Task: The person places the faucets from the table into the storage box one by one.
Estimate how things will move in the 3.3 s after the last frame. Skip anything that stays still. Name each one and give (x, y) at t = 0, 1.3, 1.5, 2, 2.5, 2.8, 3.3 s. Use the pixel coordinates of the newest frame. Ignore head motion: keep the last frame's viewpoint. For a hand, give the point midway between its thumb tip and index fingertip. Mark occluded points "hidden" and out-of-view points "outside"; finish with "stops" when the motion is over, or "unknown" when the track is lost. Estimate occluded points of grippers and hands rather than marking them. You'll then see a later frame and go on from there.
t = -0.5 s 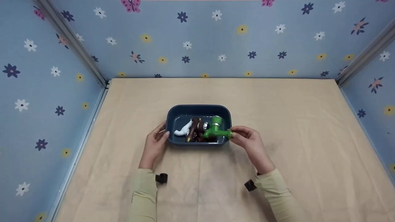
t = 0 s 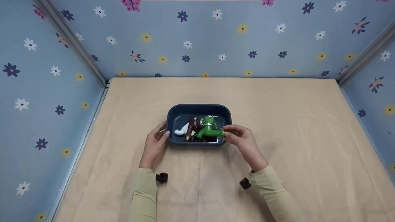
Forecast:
green plastic faucet: (209, 129) (200, 131) (199, 131) (199, 130) stops
right hand: (220, 128) (210, 128) (209, 128) (209, 125) (209, 122) (210, 123) (220, 125)

